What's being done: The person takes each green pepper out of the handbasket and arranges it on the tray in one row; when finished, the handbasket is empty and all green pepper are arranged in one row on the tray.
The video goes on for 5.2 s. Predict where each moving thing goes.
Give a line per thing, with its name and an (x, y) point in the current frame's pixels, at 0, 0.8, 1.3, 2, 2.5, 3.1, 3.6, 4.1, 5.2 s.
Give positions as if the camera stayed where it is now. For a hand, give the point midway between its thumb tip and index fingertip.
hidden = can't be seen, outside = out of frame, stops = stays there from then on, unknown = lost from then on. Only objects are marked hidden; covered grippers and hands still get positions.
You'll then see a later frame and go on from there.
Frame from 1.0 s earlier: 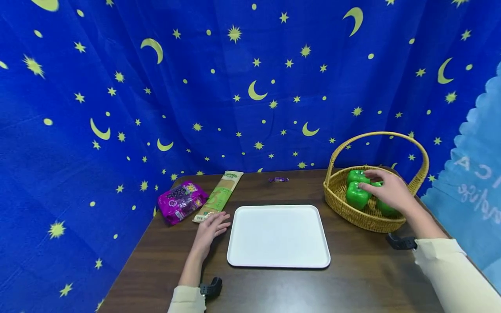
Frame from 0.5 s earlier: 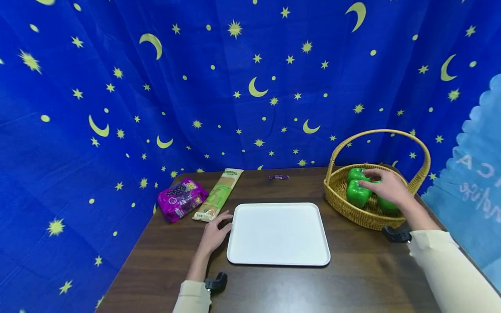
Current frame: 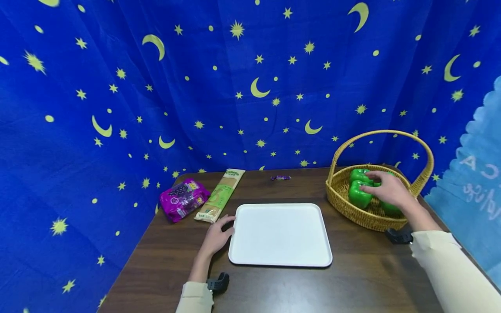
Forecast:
green bell pepper: (360, 194) (360, 192) (360, 193) (360, 187) (351, 177) (317, 182) (292, 190) (271, 198) (247, 202)
right hand: (360, 181) (358, 186) (359, 188) (358, 183) (346, 171) (315, 177) (290, 186) (270, 194) (247, 200)

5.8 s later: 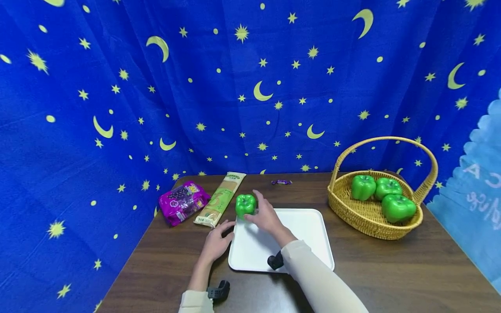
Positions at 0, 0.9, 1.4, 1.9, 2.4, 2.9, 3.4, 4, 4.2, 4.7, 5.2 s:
right hand: (247, 203) (278, 187) (323, 176) (359, 166) (363, 171) (358, 175) (361, 182) (357, 181) stops

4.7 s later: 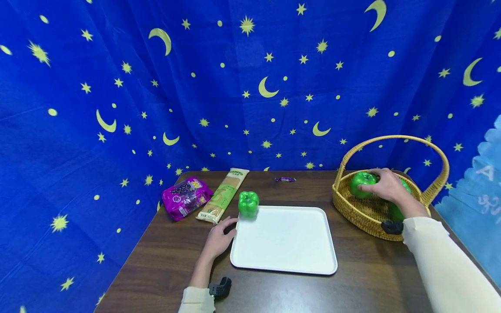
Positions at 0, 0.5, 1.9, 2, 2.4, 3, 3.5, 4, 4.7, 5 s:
green bell pepper: (363, 184) (362, 182) (322, 198) (316, 200) (296, 203) (280, 205) (274, 204) (269, 204) stops
right hand: (362, 179) (362, 177) (319, 194) (315, 195) (295, 199) (278, 202) (273, 203) (271, 202) (280, 200) (296, 193)

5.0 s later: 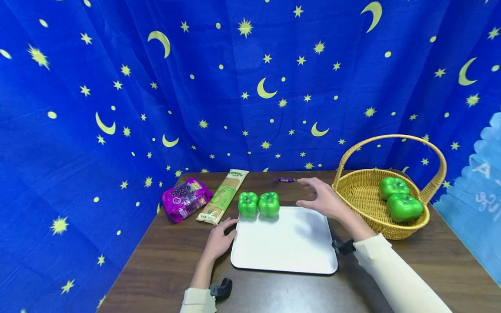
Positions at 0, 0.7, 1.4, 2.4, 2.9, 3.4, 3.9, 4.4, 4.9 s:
green bell pepper: (394, 188) (394, 188) (394, 188) (390, 188) (389, 182) (382, 177) (373, 182) (365, 194) (364, 193)
right hand: (295, 193) (351, 173) (395, 170) (390, 180) (388, 174) (382, 169) (372, 175) (360, 188) (358, 191)

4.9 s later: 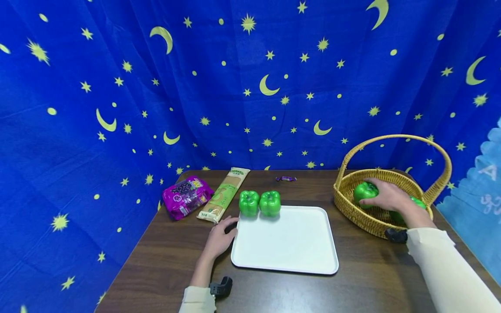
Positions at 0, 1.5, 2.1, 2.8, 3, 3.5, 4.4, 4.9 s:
green bell pepper: (366, 194) (368, 184) (362, 181) (338, 187) (329, 191) (312, 201) (296, 205) (292, 204)
right hand: (361, 191) (365, 181) (362, 178) (338, 185) (329, 189) (311, 200) (296, 202) (293, 202)

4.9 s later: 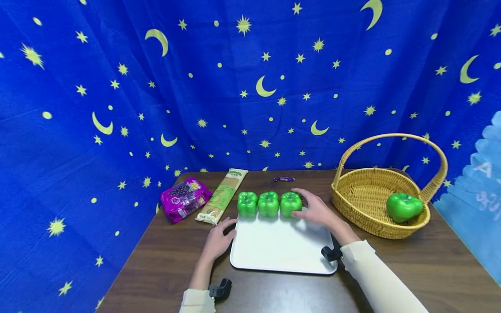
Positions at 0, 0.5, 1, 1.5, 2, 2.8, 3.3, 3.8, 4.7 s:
green bell pepper: (404, 207) (404, 207) (404, 207) (404, 207) (404, 207) (404, 208) (403, 207) (399, 204) (390, 199)
right hand: (291, 202) (298, 198) (320, 191) (351, 181) (378, 181) (393, 195) (393, 197) unknown

